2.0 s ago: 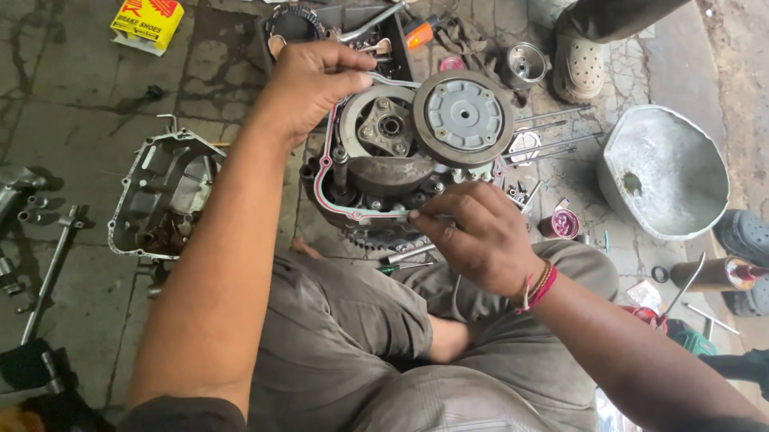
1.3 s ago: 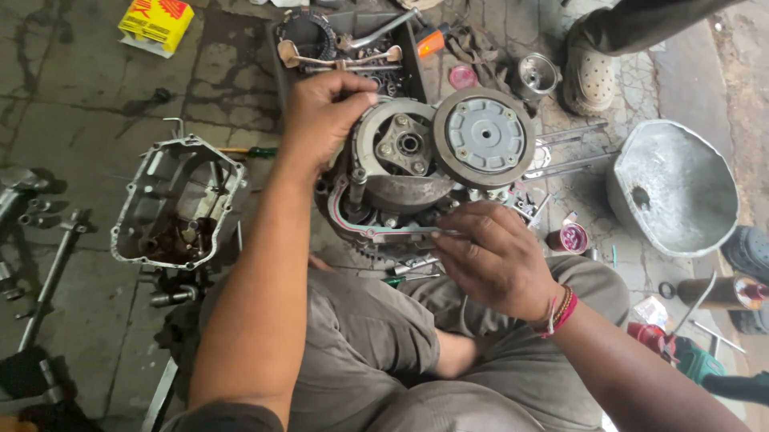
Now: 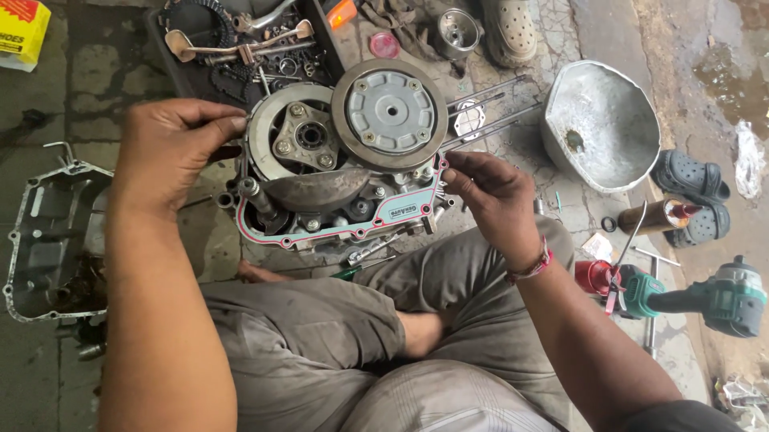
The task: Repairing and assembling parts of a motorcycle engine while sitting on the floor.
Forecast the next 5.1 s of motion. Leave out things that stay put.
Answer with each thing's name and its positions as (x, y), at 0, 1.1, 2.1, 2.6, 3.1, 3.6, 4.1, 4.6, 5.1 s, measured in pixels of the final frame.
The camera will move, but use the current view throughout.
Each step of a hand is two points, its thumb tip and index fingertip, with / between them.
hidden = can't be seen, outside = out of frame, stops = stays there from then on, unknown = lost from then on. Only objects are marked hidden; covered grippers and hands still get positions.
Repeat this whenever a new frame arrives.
light blue gasket with red outline: (375, 222) (383, 231) (399, 233) stops
aluminium engine clutch cover: (63, 244) (63, 244) (88, 242) (78, 230) (89, 356) (270, 386) (440, 325) (418, 325) (460, 329)
left hand: (239, 125)/(243, 111) (246, 137)/(249, 122) (35, 251)/outside (55, 255)/(44, 253) (21, 376)/(28, 355) outside/(239, 430) (401, 360)/(389, 315) (380, 358)/(375, 324) (420, 362)/(407, 310)
right hand: (449, 177)/(450, 160) (457, 188)/(456, 172) (466, 238)/(464, 225) (468, 249)/(463, 241) (439, 354)/(419, 311) (459, 370)/(421, 313) (622, 256)/(613, 252) (548, 275)/(563, 278) (556, 284)/(567, 302)

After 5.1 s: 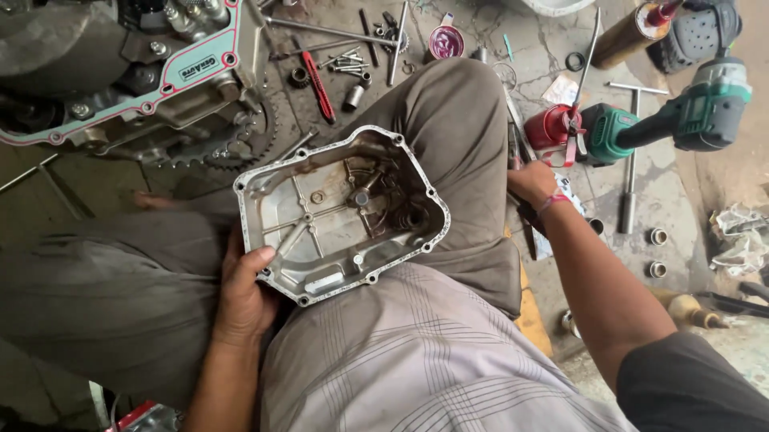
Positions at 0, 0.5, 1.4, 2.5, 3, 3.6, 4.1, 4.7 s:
aluminium engine clutch cover: (339, 214) (343, 206) (335, 190) (347, 184) (413, 108) (428, 97) (426, 98) (394, 128)
red-handled pliers: (518, 158) (592, 134) (466, 190) (475, 193) (440, 263) (450, 244) (472, 272) (520, 181)
left hand: (265, 252)/(265, 200) (260, 237)/(261, 172) (244, 193)/(269, 144) (255, 188)/(269, 144) (339, 160)/(324, 105) (358, 154)/(334, 93) (349, 152)/(334, 92) (307, 176)/(318, 144)
right hand: (507, 161)/(524, 180) (577, 155)/(576, 151) (485, 214)/(469, 234) (501, 211)/(532, 245) (469, 290)/(462, 312) (462, 258)/(458, 290) (491, 276)/(499, 304) (512, 176)/(511, 188)

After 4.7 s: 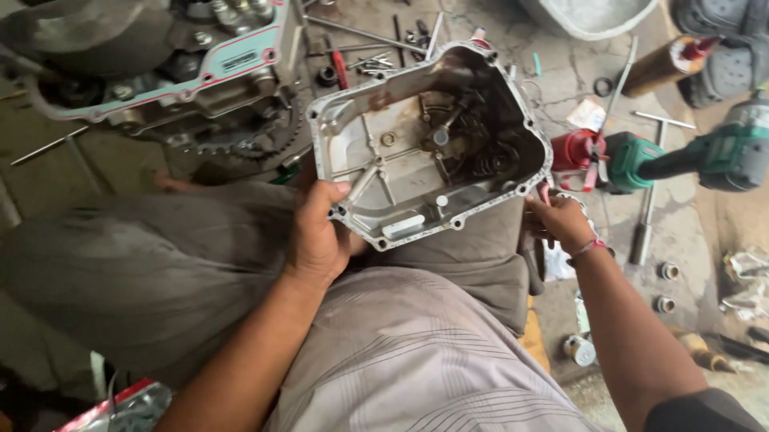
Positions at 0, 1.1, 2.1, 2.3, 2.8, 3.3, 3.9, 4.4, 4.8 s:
aluminium engine clutch cover: (429, 144) (394, 158) (395, 175) (389, 189) (370, 201) (368, 206) (368, 203) (373, 200) (370, 196)
red-handled pliers: (541, 204) (527, 226) stops
small metal dowel pin: hidden hidden hidden hidden (300, 68) (265, 64) (282, 40) (299, 17) (438, 127)
left hand: (339, 185)/(351, 153) (320, 196)/(332, 162) (310, 213)/(316, 159) (302, 220)/(309, 163) (291, 229)/(300, 174) (288, 235)/(291, 177) (290, 232)/(292, 175) (294, 229)/(295, 175) (293, 224)/(291, 162)
right hand: (529, 198)/(526, 210) (532, 203)/(541, 206) (538, 160)/(540, 155) (596, 129)/(589, 130) (319, 75)/(316, 55) (284, 70)/(267, 55) (281, 73)/(263, 62) (326, 46)/(302, 21) (442, 144)/(443, 122)

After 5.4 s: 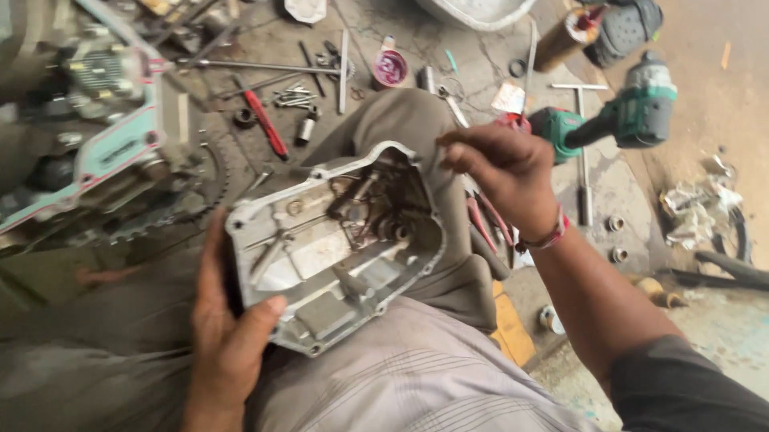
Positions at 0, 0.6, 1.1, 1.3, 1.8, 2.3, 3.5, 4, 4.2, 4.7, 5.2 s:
aluminium engine clutch cover: (334, 244) (346, 250) (331, 240) (333, 248) (331, 258) (331, 259) (353, 251) (351, 231) (343, 236) (347, 238) (344, 249)
red-handled pliers: (483, 216) (482, 201) (535, 173) (499, 241) (472, 248) (475, 245) (512, 221) (505, 228) (495, 253) (507, 226) (502, 252)
left hand: (276, 300)/(224, 216) (283, 276)/(245, 219) (263, 264)/(248, 209) (255, 268)/(249, 201) (256, 272)/(257, 196) (256, 273)/(258, 195) (271, 261)/(286, 172) (283, 217)/(312, 137) (272, 234)/(290, 155) (276, 234)/(299, 155) (270, 248)/(289, 172)
right hand: (449, 160)/(445, 145) (476, 209)/(496, 195) (530, 219)/(514, 212) (515, 255)/(498, 266) (489, 267)/(471, 277) (484, 272)/(485, 274) (551, 223)/(581, 222) (524, 249)/(553, 235) (500, 277)/(512, 288) (526, 226)/(522, 237) (512, 268)/(517, 285)

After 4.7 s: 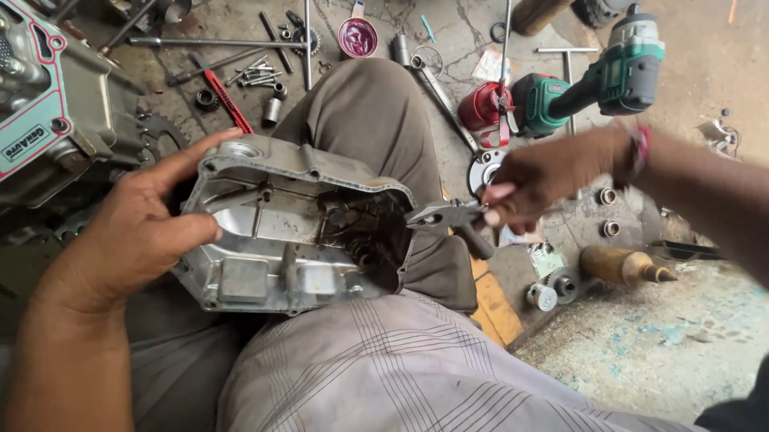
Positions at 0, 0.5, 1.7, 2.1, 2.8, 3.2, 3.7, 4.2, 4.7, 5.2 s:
aluminium engine clutch cover: (294, 228) (293, 240) (298, 230) (292, 236) (286, 240) (291, 237) (292, 237) (283, 238) (282, 238) (313, 230)
red-handled pliers: (469, 215) (466, 242) (462, 249) (460, 198) (454, 226) (461, 207) (452, 258) (455, 200) (450, 251) (461, 187)
left hand: (210, 225)/(239, 138) (207, 240)/(230, 157) (210, 234)/(234, 153) (206, 233)/(233, 153) (198, 236)/(223, 159) (211, 234)/(236, 151) (204, 247)/(223, 164) (204, 240)/(227, 148) (197, 241)/(215, 159) (307, 215)/(210, 139)
right hand: (490, 215)/(489, 226) (476, 259)/(484, 276) (471, 259)/(465, 280) (471, 209)/(514, 205) (470, 235)/(473, 260) (478, 225)/(514, 211) (455, 270)/(478, 302) (473, 215)/(506, 199) (455, 263)/(456, 295) (460, 198)/(452, 216)

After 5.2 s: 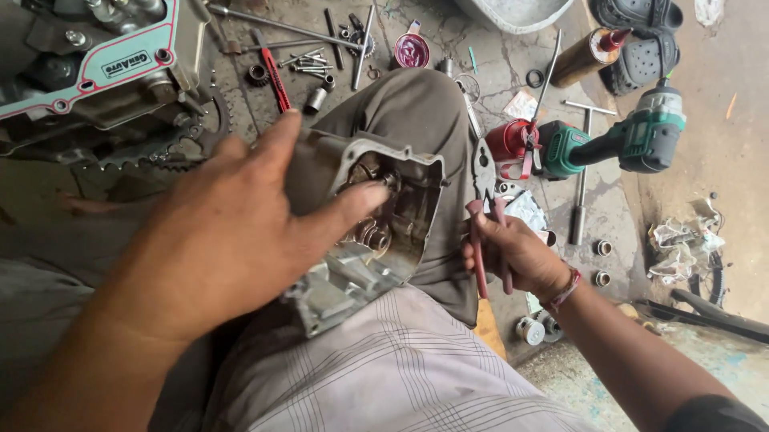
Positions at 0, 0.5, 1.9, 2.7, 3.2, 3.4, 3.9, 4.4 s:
aluminium engine clutch cover: (361, 222) (389, 216) (390, 192) (420, 67) (397, 29) (391, 26) (399, 21) (404, 27)
red-handled pliers: (485, 206) (478, 202) outside (639, 140) (408, 206) (396, 194) (396, 180) (402, 184)
left hand: (364, 207)/(277, 124) (422, 187)/(320, 111) (225, 149)/(235, 117) (351, 100)/(360, 102) (369, 98)/(374, 99) (371, 90)/(377, 97) (377, 93)/(383, 98) (383, 85)/(380, 94)
right hand: (483, 216)/(471, 233) (467, 221)/(456, 230) (398, 81)/(363, 12) (557, 225)/(534, 216) (409, 227)/(378, 224) (401, 218)/(367, 211) (393, 194)/(356, 201) (386, 205)/(368, 224)

